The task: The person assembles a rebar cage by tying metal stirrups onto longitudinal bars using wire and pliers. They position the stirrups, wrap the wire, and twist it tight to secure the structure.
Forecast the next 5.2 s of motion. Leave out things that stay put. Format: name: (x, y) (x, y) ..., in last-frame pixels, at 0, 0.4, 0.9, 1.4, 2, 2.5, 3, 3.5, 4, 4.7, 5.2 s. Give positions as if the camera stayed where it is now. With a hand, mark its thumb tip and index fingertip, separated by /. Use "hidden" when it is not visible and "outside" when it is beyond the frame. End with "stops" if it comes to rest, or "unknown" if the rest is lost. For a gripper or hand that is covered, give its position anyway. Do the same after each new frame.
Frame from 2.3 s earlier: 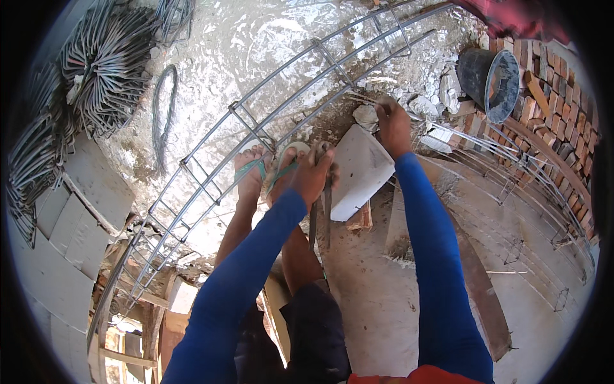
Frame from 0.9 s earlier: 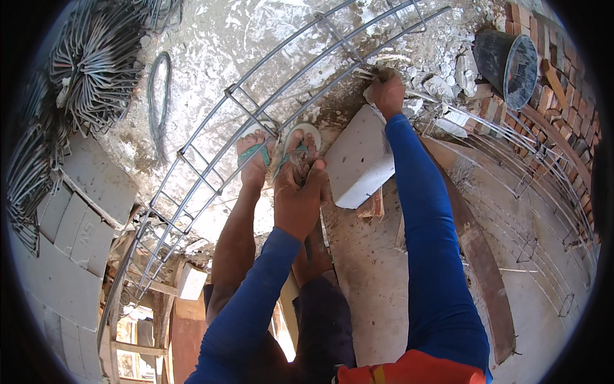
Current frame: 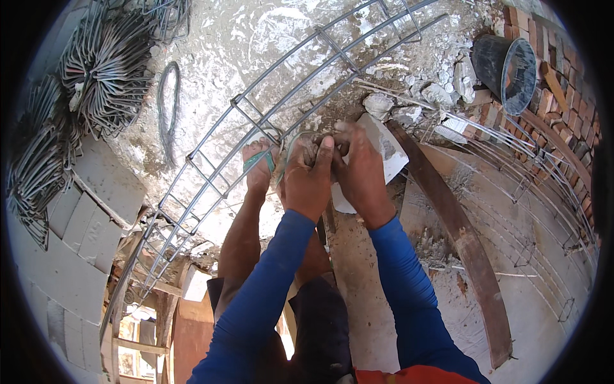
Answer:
long-handled pliers: (324, 204) (316, 201) (302, 173) (293, 189) (291, 186) (293, 195) (281, 183) (242, 17) (228, 35) stops
short piece of tie wire: (331, 133) (325, 136) (310, 141) (300, 145) (299, 144) (305, 153) (303, 149) (413, 97) (405, 74) (393, 48) (409, 38)
left hand: (327, 141)/(321, 145) (317, 143)/(322, 146) (314, 156)/(304, 146) (291, 150)/(292, 140) (294, 149)/(297, 143) (300, 152)/(304, 145) (296, 141)/(305, 138) (259, 19)/(241, 9) (380, 58)/(370, 55) (394, 38)/(383, 30) (387, 27)/(380, 24)
right hand: (337, 143)/(344, 126) (344, 135)/(342, 118) (315, 146)/(306, 138) (338, 91)/(340, 88) (344, 152)/(343, 135) (305, 169)/(296, 161) (316, 162)/(297, 165) (421, 93)/(412, 97) (398, 84)/(397, 87) (398, 50)/(394, 57) (422, 44)/(422, 44)

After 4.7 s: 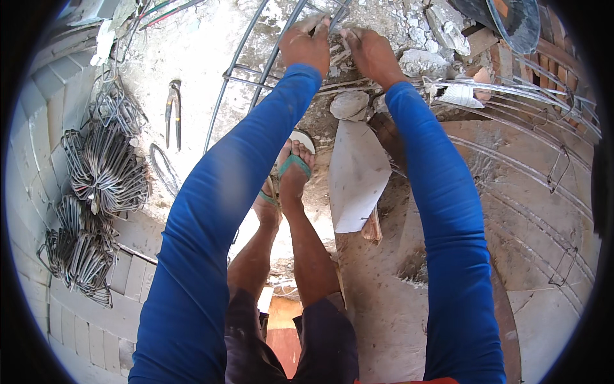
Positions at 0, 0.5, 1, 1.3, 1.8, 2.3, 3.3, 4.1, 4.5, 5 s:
short piece of tie wire: (338, 33) (350, 10) (366, 6) (362, 1) outside (359, 1) (361, 8) (361, 8) (359, 7) (365, 11)
left hand: (326, 22)/(315, 19) (321, 10)/(315, 10) outside outside/(335, 0) outside (358, 1)/outside (357, 12)/(343, 4) (352, 13)/(357, 2) (350, 15)/(347, 0) (357, 27)/(350, 4)
right hand: (343, 33)/(348, 39) (363, 12)/(367, 10) (374, 17)/(376, 20) (379, 5)/(378, 5) outside outside (367, 11)/(367, 13) (374, 17)/(375, 6) (376, 22)/(367, 12) (374, 9)/(381, 14)

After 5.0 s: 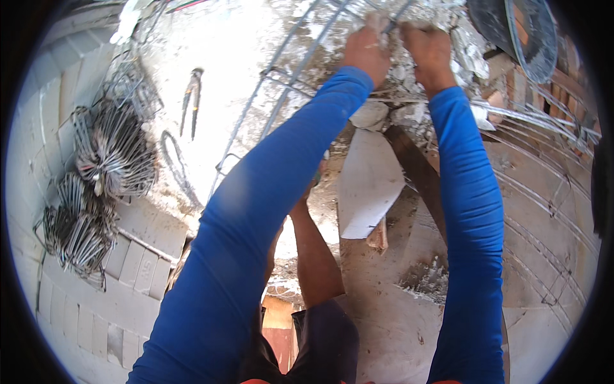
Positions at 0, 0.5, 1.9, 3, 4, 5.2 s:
long-handled pliers: (192, 98) (192, 98) (445, 43) (429, 41) (426, 51) (436, 42)
left hand: (386, 41)/(382, 17) (209, 75)/(187, 64) (387, 46)/(370, 32) (376, 32)/(369, 29) (378, 37)/(369, 34) (373, 44)/(366, 36)
right hand: (403, 25)/(408, 30) (406, 29)/(402, 30) (464, 68)/(451, 42) (449, 59)/(441, 39) (446, 79)/(455, 77) (462, 59)/(467, 30)

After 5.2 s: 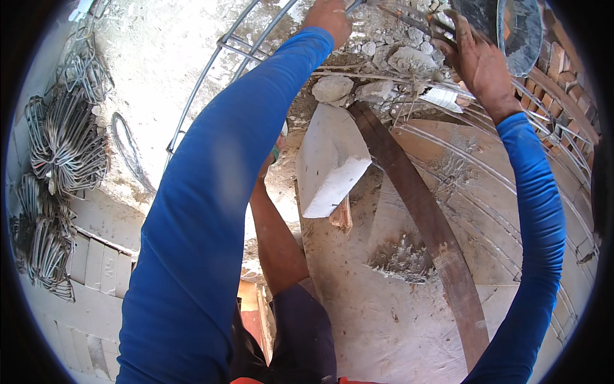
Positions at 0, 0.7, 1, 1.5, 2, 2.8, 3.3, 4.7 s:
long-handled pliers: (414, 21) (405, 27) (395, 46) (399, 34) (385, 30) (227, 271) (251, 235) hidden
long rebar cage with stirrups: (233, 69) (233, 69) (233, 69) (233, 69) (233, 69) (233, 69) (233, 69) (164, 218)
left hand: (343, 18)/(336, 10) (327, 88)/(319, 50) (227, 197)/(221, 173) (212, 284)/(209, 276) (246, 313)/(244, 307) (191, 265)/(164, 232) (213, 287)/(215, 275) (172, 305)/(170, 304)
right hand: (441, 41)/(451, 15) (421, 51)/(426, 48) (401, 41)/(398, 62) (404, 41)/(398, 48) (371, 36)/(385, 50) (230, 286)/(233, 268) (256, 244)/(250, 225) (169, 281)/(168, 267)

